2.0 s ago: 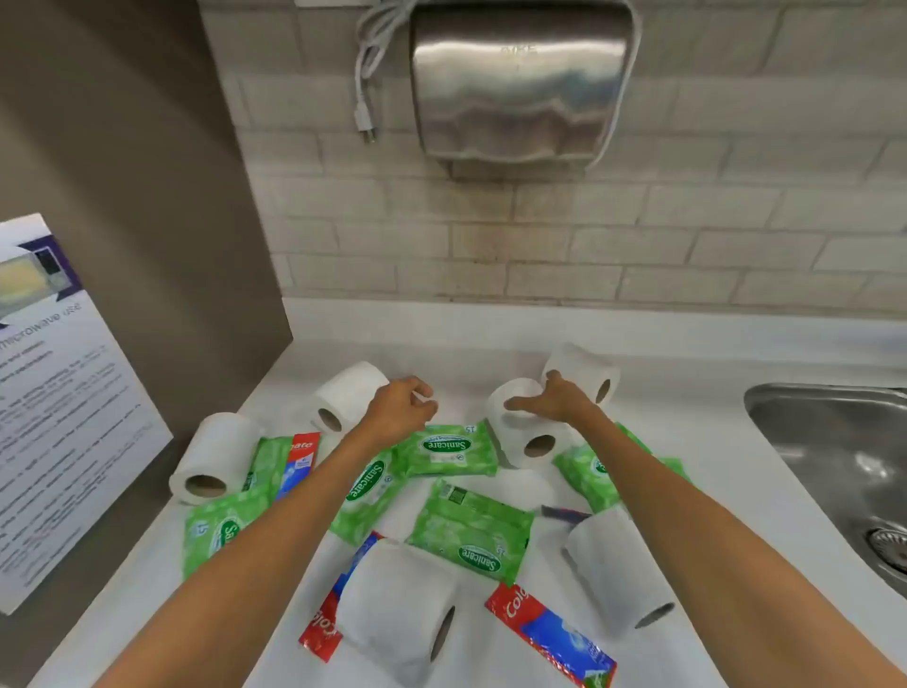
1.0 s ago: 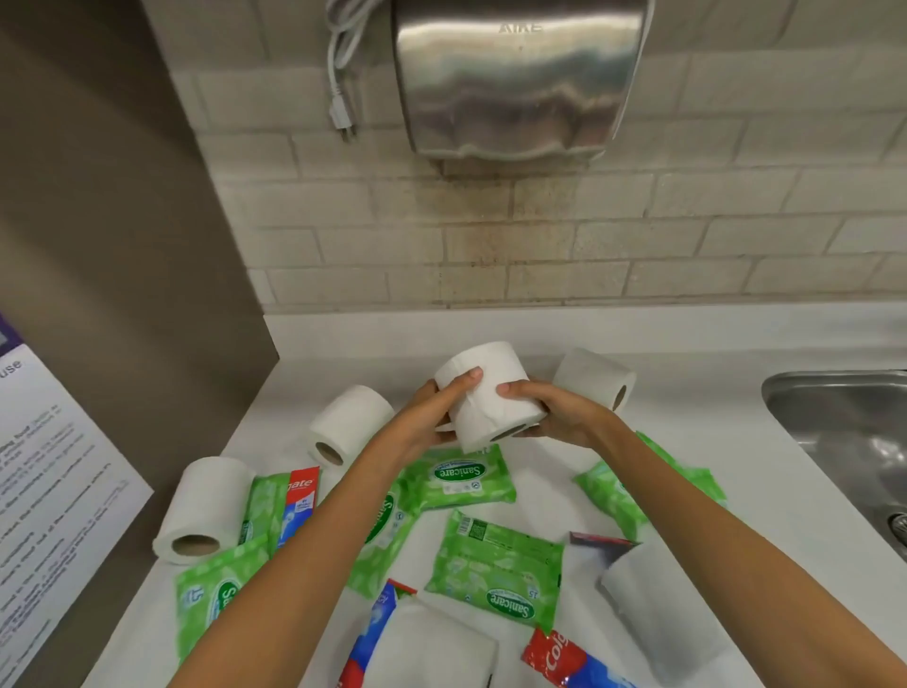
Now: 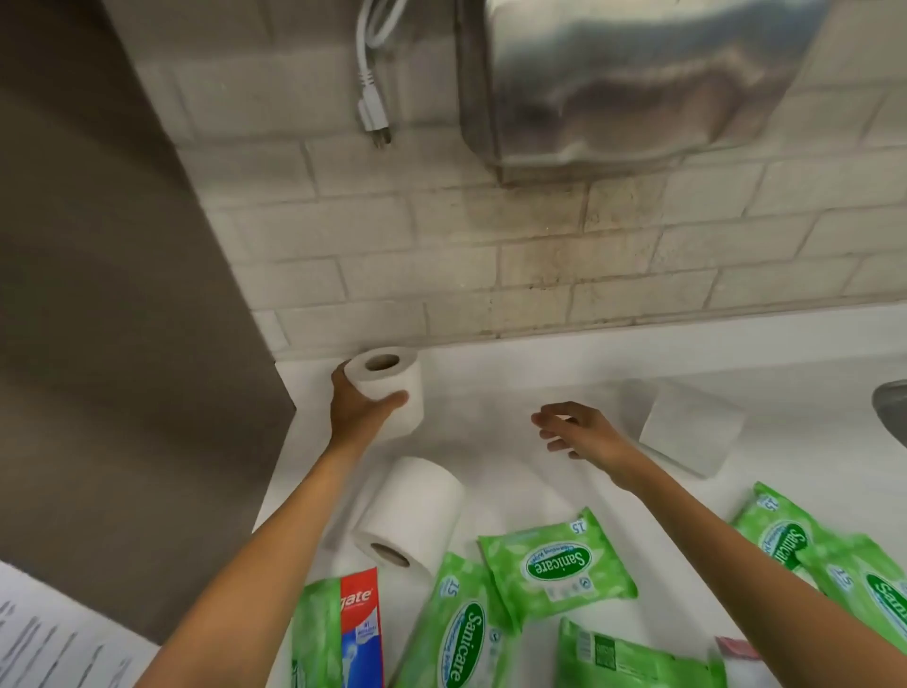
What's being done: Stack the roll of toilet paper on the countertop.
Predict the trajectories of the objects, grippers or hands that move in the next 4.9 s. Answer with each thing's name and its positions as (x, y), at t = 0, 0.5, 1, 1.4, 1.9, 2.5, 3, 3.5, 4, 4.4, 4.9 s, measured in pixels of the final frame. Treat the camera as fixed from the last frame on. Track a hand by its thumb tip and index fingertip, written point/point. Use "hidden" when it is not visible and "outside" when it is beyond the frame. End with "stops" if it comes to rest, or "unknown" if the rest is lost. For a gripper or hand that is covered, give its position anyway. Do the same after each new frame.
white toilet paper roll: (692, 427) (692, 427) (692, 427) (692, 427) (692, 427) (692, 425) (652, 414) (571, 425) (497, 421) (477, 419) (466, 404)
left hand: (409, 392)/(362, 359) (407, 419)/(358, 380) (418, 416)/(345, 381) (416, 373)/(375, 356) (551, 454)/(536, 443) (567, 473)/(555, 462) (573, 462)/(564, 453) (521, 413)/(523, 414) (436, 390)/(465, 404) (402, 383)/(444, 394) (349, 394)/(371, 397)
right hand: (532, 416)/(536, 411) (517, 424)/(522, 419) (513, 424)/(519, 417) (519, 427)/(523, 416) (638, 447)/(635, 417) (659, 461)/(675, 372) (638, 417)/(673, 374) (572, 416)/(551, 410) (498, 415)/(499, 407) (465, 422)/(470, 390) (449, 423)/(490, 379)

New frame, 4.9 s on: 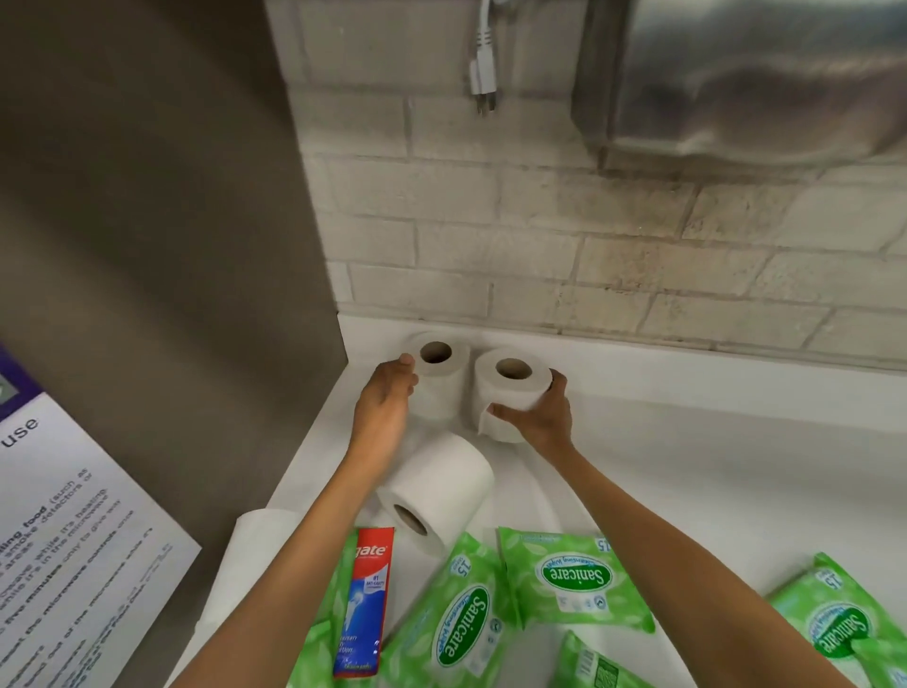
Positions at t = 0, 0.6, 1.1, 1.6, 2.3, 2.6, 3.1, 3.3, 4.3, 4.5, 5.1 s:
white toilet paper roll: (437, 491) (437, 491) (437, 491) (442, 495) (455, 482) (439, 443) (425, 309) (434, 320) stops
left hand: (400, 357)/(421, 365) (411, 358)/(426, 363) (413, 367)/(422, 365) (459, 455)/(414, 411) (471, 510)/(423, 446) (465, 448)/(410, 396) (452, 324)/(391, 277) (459, 338)/(402, 291) (458, 355)/(376, 315) (436, 361)/(408, 342) (337, 547)/(332, 527)
right hand: (490, 408)/(541, 373) (480, 407)/(533, 368) (489, 405)/(547, 366) (505, 432)/(514, 432) (507, 452)/(511, 453) (512, 434)/(514, 434) (531, 412)/(535, 410) (537, 412)/(540, 412) (525, 421)/(529, 419) (508, 424)/(513, 420) (391, 522)/(396, 516)

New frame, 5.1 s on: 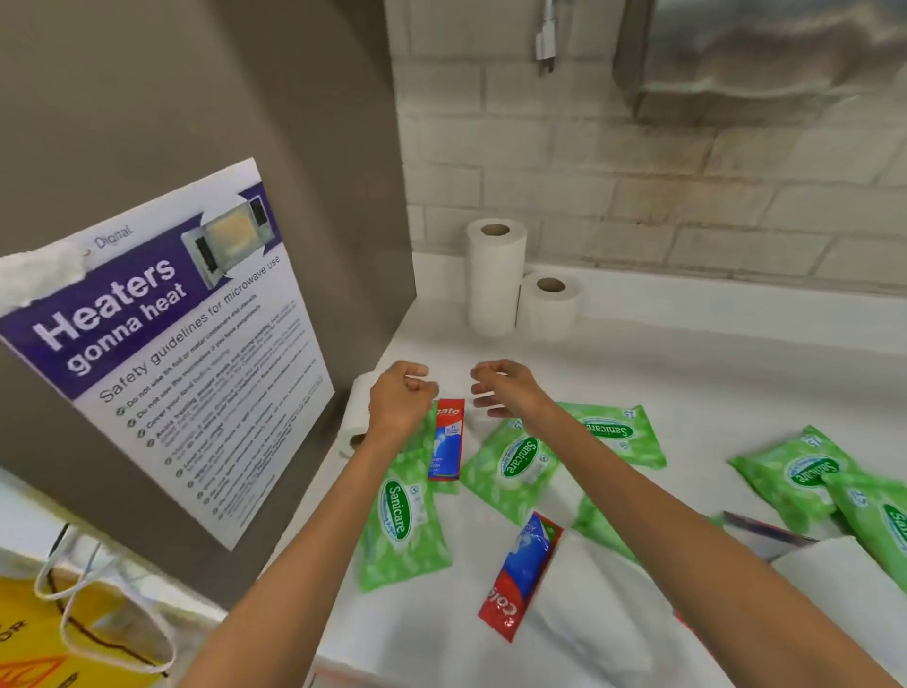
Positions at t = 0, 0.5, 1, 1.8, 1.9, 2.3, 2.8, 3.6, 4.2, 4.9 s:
white toilet paper roll: (359, 413) (375, 414) (379, 414) (540, 323) (559, 317) (581, 265) (558, 259) stops
left hand: (433, 388)/(430, 375) (354, 436)/(352, 425) (345, 440)/(343, 427) (482, 377)/(483, 366) (499, 374)/(500, 362) (505, 356)/(506, 345) (506, 342)/(508, 331) (504, 351)/(506, 340) (529, 350)/(525, 339) (529, 448)/(530, 437)
right hand: (471, 373)/(474, 372) (383, 387)/(404, 401) (353, 398)/(407, 395) (536, 316)/(543, 330) (552, 310)/(562, 322) (556, 276)/(598, 262) (540, 269)/(578, 246) (536, 268)/(576, 248) (578, 284)/(586, 283) (570, 480)/(578, 467)

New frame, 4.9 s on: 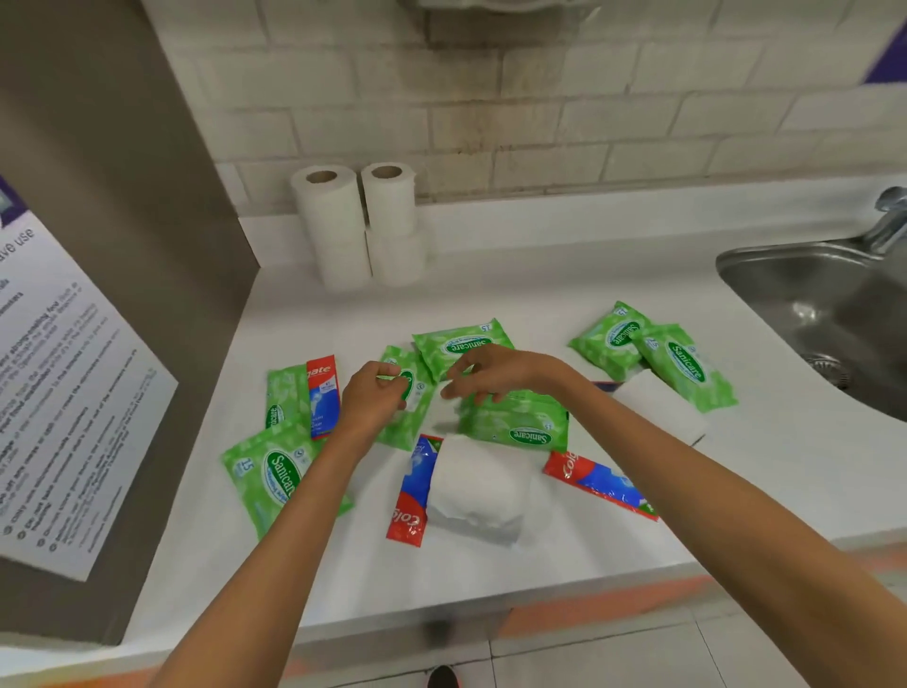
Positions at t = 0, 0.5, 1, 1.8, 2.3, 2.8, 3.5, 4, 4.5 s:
white toilet paper roll: (480, 485) (470, 478) (463, 392) (402, 305) (333, 178) (310, 144) stops
left hand: (402, 377)/(400, 369) (394, 417)/(396, 415) (407, 386)/(411, 401) (413, 306)/(394, 284) (363, 182)/(310, 157) (338, 151)/(278, 123) (346, 169)/(284, 130) (329, 159)/(310, 140) (456, 311)/(452, 303)
right hand: (439, 392)/(448, 382) (448, 513)/(447, 438) (443, 386)/(450, 372) (386, 262)/(381, 274) (387, 170)/(386, 182) (392, 185)/(394, 188) (395, 203)/(397, 207) (407, 207)/(407, 209) (473, 282)/(473, 281)

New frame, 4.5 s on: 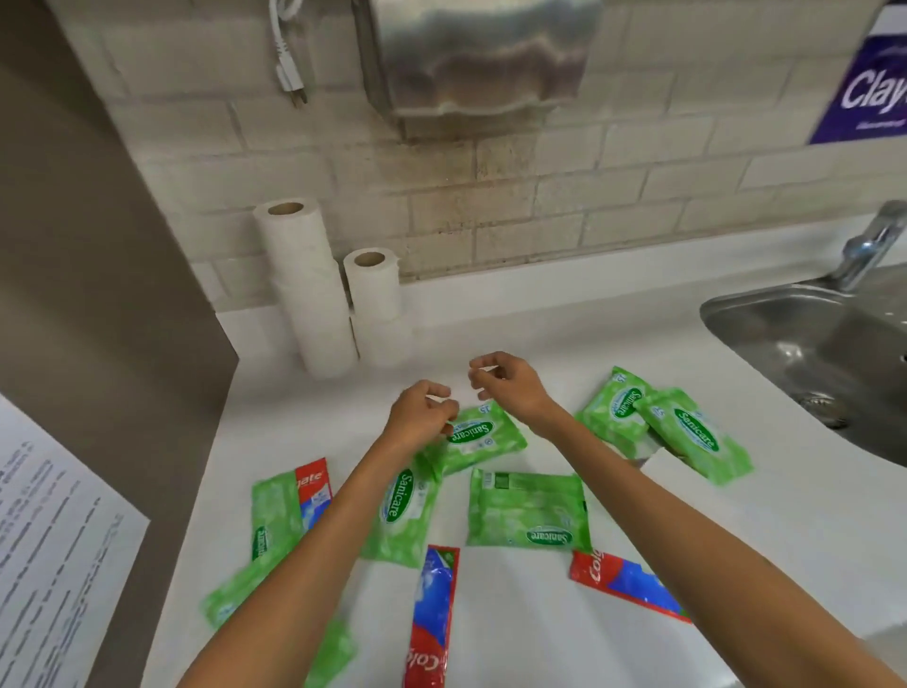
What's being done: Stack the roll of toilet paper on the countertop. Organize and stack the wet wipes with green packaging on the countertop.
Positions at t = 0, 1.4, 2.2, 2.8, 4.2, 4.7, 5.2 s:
white toilet paper roll: (677, 479) (601, 430) (444, 368) (404, 256) (363, 226) stops
left hand: (454, 403)/(449, 392) (582, 438)/(574, 441) (448, 388)/(417, 359) (385, 299)/(366, 281) (358, 319)/(343, 304) (369, 313)/(354, 303) (401, 361)/(387, 347)
right hand: (469, 372)/(469, 368) (600, 420)/(590, 418) (444, 368)/(444, 359) (392, 258)/(400, 234) (343, 238)/(372, 207) (379, 240)/(421, 210) (430, 332)/(435, 324)

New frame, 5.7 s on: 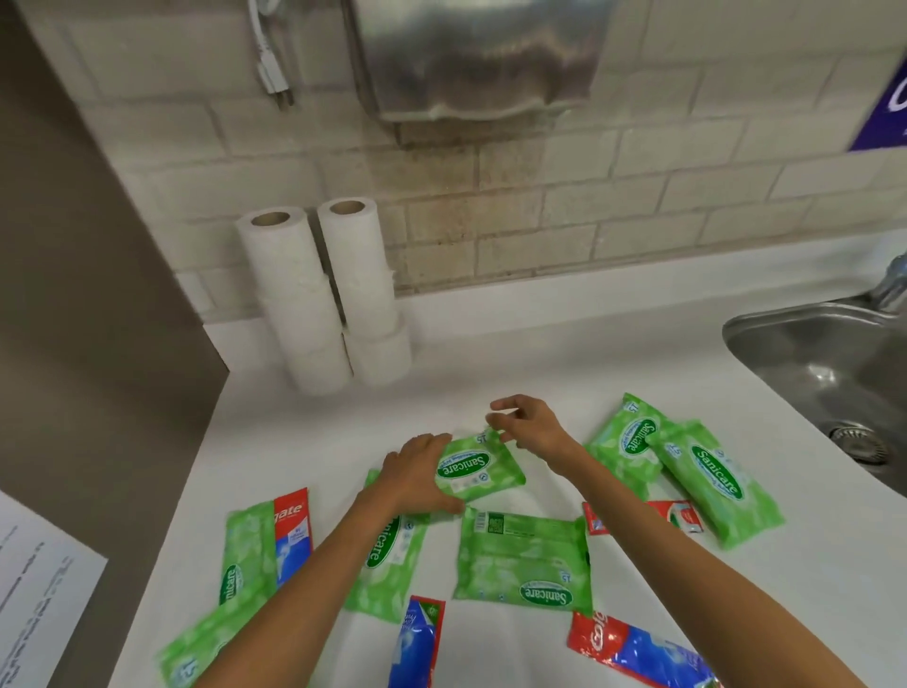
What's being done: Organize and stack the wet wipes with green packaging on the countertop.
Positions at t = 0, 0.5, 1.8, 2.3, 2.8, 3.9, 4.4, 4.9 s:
green Sanicare wet wipes pack: (472, 467) (481, 433) (564, 343) (565, 340) (565, 334) (586, 330) stops
green Sanicare wet wipes pack: (628, 443) (628, 443) (628, 443) (628, 443) (628, 443) (631, 434) (573, 419) (599, 380)
left hand: (466, 506)/(449, 431) (492, 460)/(448, 416) (548, 387)/(510, 363) (551, 394)/(515, 370) (553, 398)/(516, 374) (653, 468)/(594, 406) (607, 441)/(544, 413) (614, 377)/(586, 380)
right hand: (488, 416)/(490, 410) (527, 411)/(529, 407) (564, 347)/(574, 321) (555, 367)/(553, 332) (557, 360)/(560, 323) (644, 380)/(636, 373) (614, 378)/(610, 370) (611, 369)/(598, 378)

